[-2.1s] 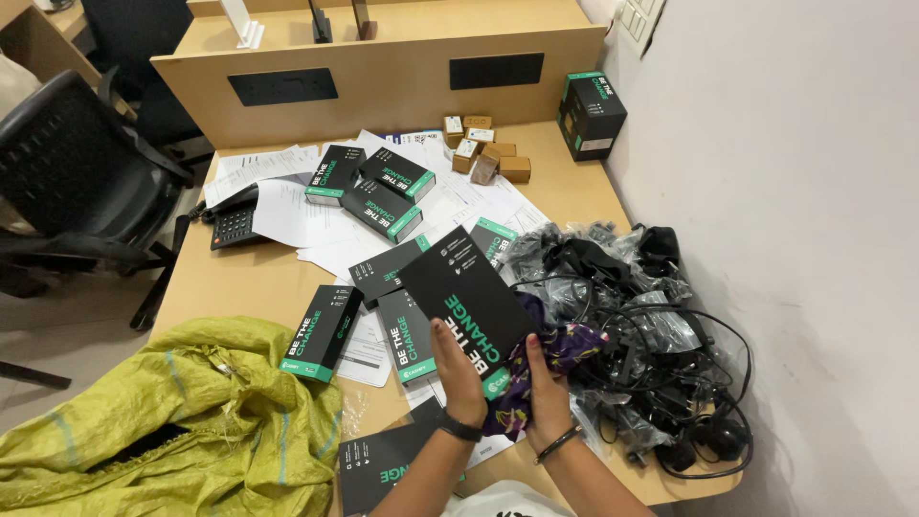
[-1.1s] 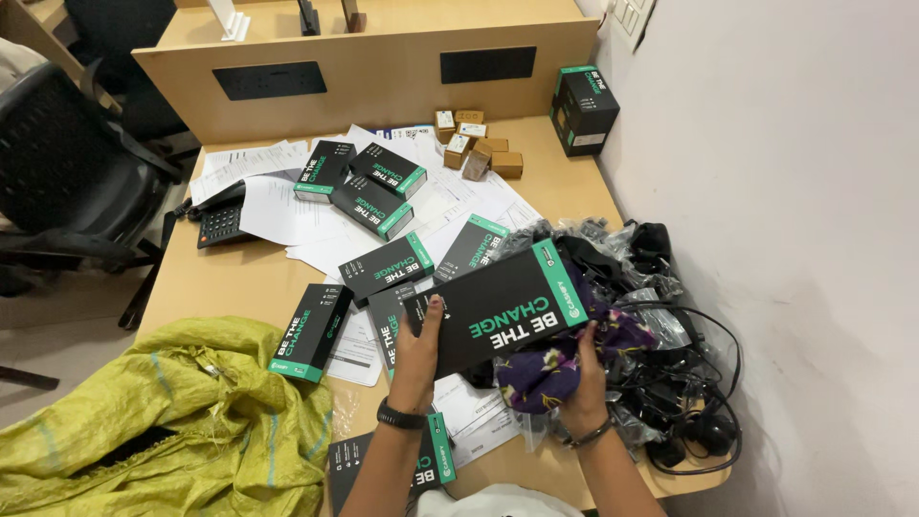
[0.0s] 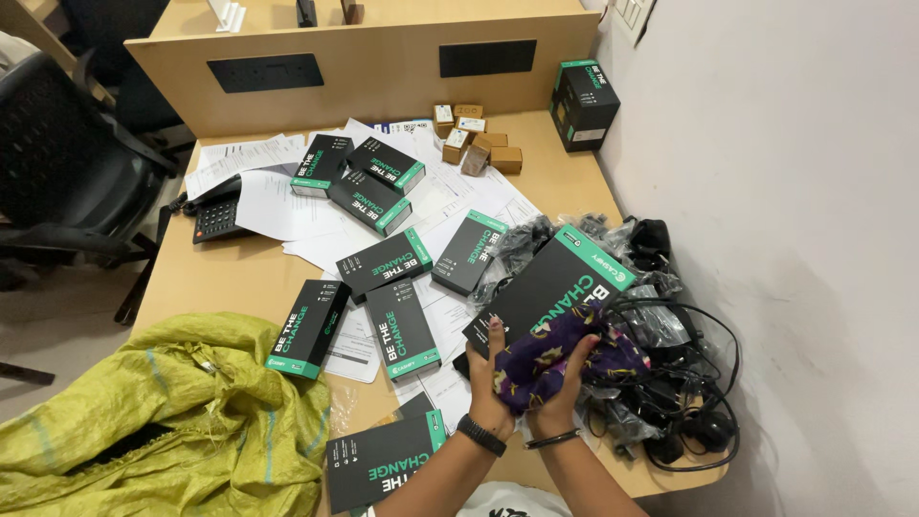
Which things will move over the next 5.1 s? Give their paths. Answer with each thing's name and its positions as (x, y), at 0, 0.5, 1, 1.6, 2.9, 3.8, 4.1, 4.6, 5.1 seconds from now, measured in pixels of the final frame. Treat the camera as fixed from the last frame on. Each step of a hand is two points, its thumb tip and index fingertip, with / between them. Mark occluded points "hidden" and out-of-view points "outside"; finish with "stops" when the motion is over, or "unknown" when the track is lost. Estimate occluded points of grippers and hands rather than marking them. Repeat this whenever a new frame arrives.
purple floral cloth: (560, 356) (570, 336) (574, 375) (545, 369) (555, 362) (613, 185) (614, 132) (593, 145) (573, 178)
black and green printed box: (553, 294) (538, 303) (520, 320) (505, 310) (506, 297) (620, 115) (610, 79) (599, 68) (594, 71)
left hand: (493, 324)/(494, 320) (504, 338)/(494, 343) (504, 325)/(501, 326) (486, 306)/(506, 324) (490, 293)/(497, 298) (587, 165)/(574, 165) (583, 121)/(575, 124) (579, 114)/(564, 107) (580, 129)/(562, 137)
right hand: (596, 342)/(558, 321) (600, 313)/(567, 313) (565, 352)/(554, 350) (514, 381)/(563, 331) (517, 369)/(565, 330) (626, 166)/(616, 173) (624, 112)/(624, 118) (594, 142)/(613, 104) (574, 163)/(588, 137)

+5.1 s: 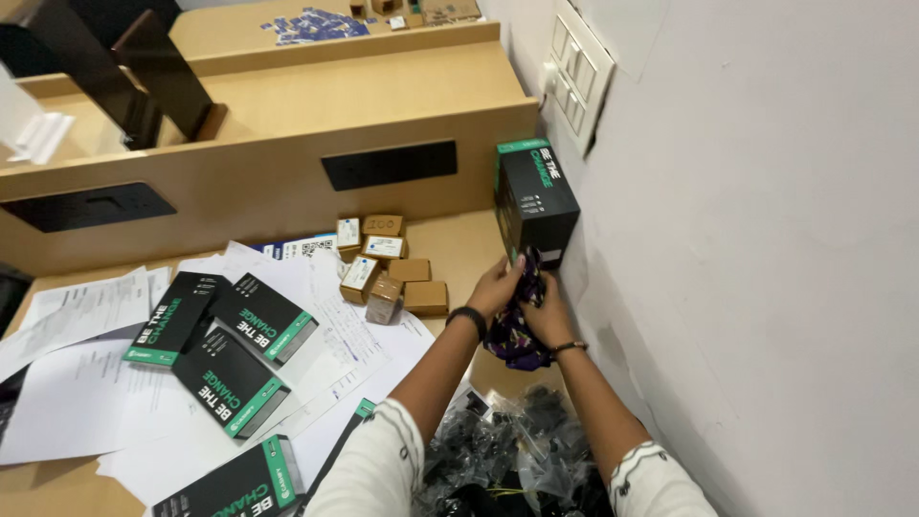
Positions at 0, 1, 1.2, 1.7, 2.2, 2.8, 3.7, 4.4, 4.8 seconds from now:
purple floral cloth: (517, 319) outside outside outside outside outside outside outside outside
left hand: (522, 260)/(505, 257) outside outside outside outside outside unknown
right hand: (518, 298)/(537, 263) outside outside outside outside outside outside outside outside

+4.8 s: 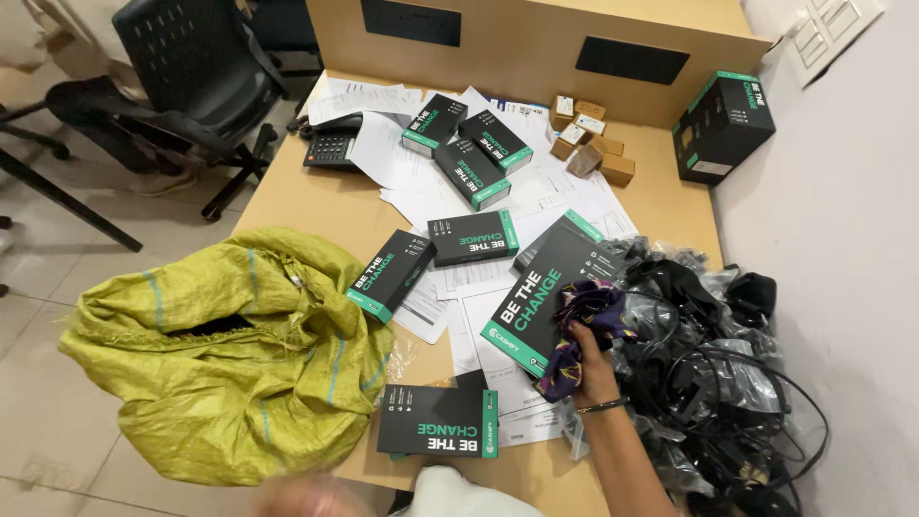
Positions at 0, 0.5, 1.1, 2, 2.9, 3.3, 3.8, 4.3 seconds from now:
purple floral cloth: (584, 327) (596, 328) (561, 314) (507, 384) (614, 374) (658, 329) (653, 340) (605, 369)
black and green printed box: (547, 297) (446, 307) (467, 345) (505, 336) (640, 350) (668, 346) (643, 328) (652, 286)
left hand: (420, 401)/(352, 357) (449, 328)/(442, 321) (462, 335)/(461, 343) (477, 345)/(478, 338) (567, 400)/(569, 341) (575, 390)/(570, 338) (539, 336)/(537, 321) (515, 322)/(528, 308)
right hand: (571, 328)/(569, 318) (586, 344)/(613, 296) (549, 319)/(559, 273) (506, 389)/(511, 349) (604, 385)/(608, 339) (657, 322)/(668, 315) (675, 312)/(658, 313) (604, 346)/(603, 333)

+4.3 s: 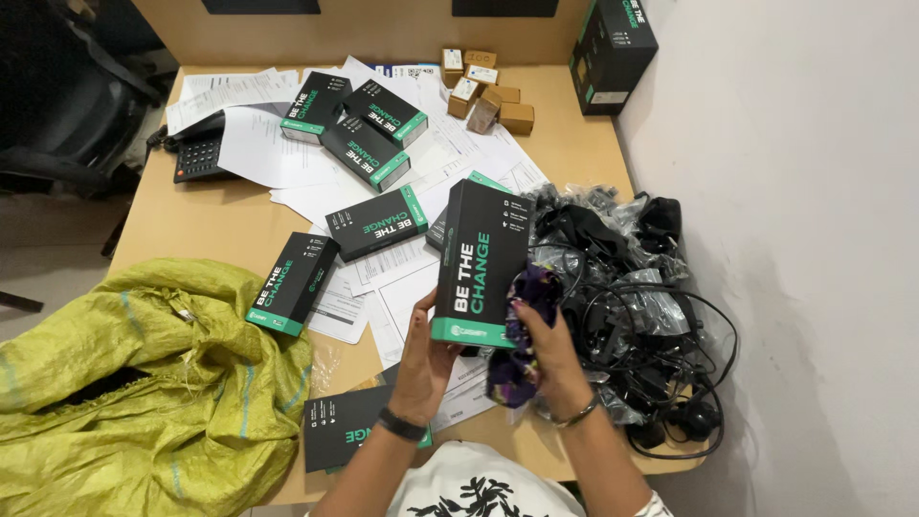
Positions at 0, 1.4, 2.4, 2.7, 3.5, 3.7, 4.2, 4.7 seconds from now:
purple floral cloth: (526, 330) (583, 328) (637, 73) (628, 81) (544, 207) (537, 214) (432, 313) (489, 293)
black and green printed box: (482, 264) (513, 259) (633, 7) (632, 14) stops
black and green printed box: (365, 152) (365, 152) (365, 152) (365, 152) (352, 153) (395, 156) (437, 268) (442, 299)
left hand: (415, 309)/(434, 288) (490, 244)/(488, 247) (624, 51)/(592, 51) (608, 69)/(587, 57) (383, 183)/(322, 187) (391, 191)/(380, 197) (418, 304)/(450, 308) (433, 327)/(467, 331)
right hand: (519, 308)/(520, 294) (600, 285)/(591, 280) (637, 54)/(658, 52) (625, 68)/(644, 57) (540, 197)/(538, 182) (532, 205)/(535, 189) (432, 328)/(430, 276) (483, 315)/(504, 265)

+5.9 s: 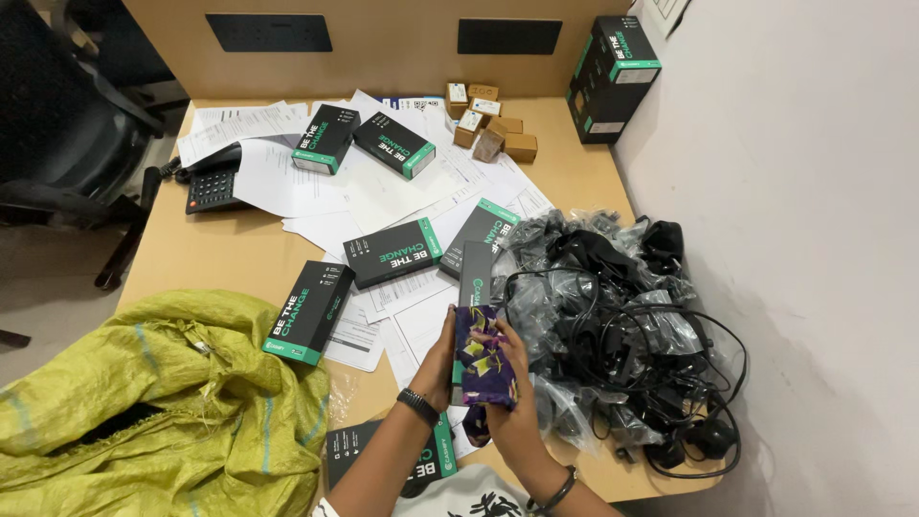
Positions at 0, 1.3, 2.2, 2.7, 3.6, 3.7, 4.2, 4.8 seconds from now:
purple floral cloth: (484, 359) (478, 353) (558, 303) (629, 227) (618, 203) (617, 205) (695, 197) (628, 331)
black and green printed box: (475, 309) (466, 307) (512, 291) (595, 164) (594, 162) (594, 166) (610, 161) (610, 161)
black and green printed box: (484, 233) (484, 233) (484, 233) (484, 233) (484, 233) (484, 233) (496, 222) (512, 241)
left hand: (450, 305)/(490, 320) (446, 331)/(466, 300) (502, 317)/(485, 271) (589, 182)/(567, 170) (591, 200)/(572, 181) (590, 203)/(572, 184) (499, 223)/(469, 195) (494, 244)/(467, 233)
right hand: (484, 378)/(498, 334) (477, 377)/(474, 326) (553, 301)/(545, 302) (631, 203)/(625, 206) (611, 196)/(630, 197) (610, 200)/(632, 200) (695, 195)/(707, 191) (623, 328)/(640, 311)

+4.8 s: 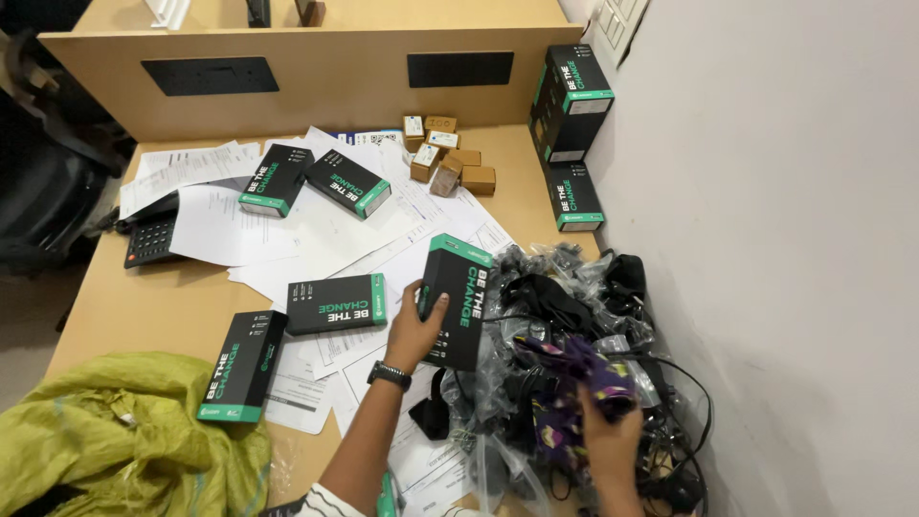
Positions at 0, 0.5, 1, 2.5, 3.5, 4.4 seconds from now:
purple floral cloth: (582, 391) (474, 322) (480, 344) (577, 383) (481, 412) (568, 377)
black and green printed box: (454, 302) (443, 428) (419, 447) (449, 410) (371, 411) (461, 409)
left hand: (444, 297)/(419, 284) (437, 385)/(427, 352) (434, 405)/(411, 360) (420, 395)/(421, 377) (359, 389)/(383, 372) (426, 395)/(423, 387)
right hand: (576, 387)/(594, 367) (486, 348)/(480, 300) (463, 368)/(494, 324) (567, 356)/(544, 341) (461, 414)/(459, 396) (555, 370)/(543, 361)

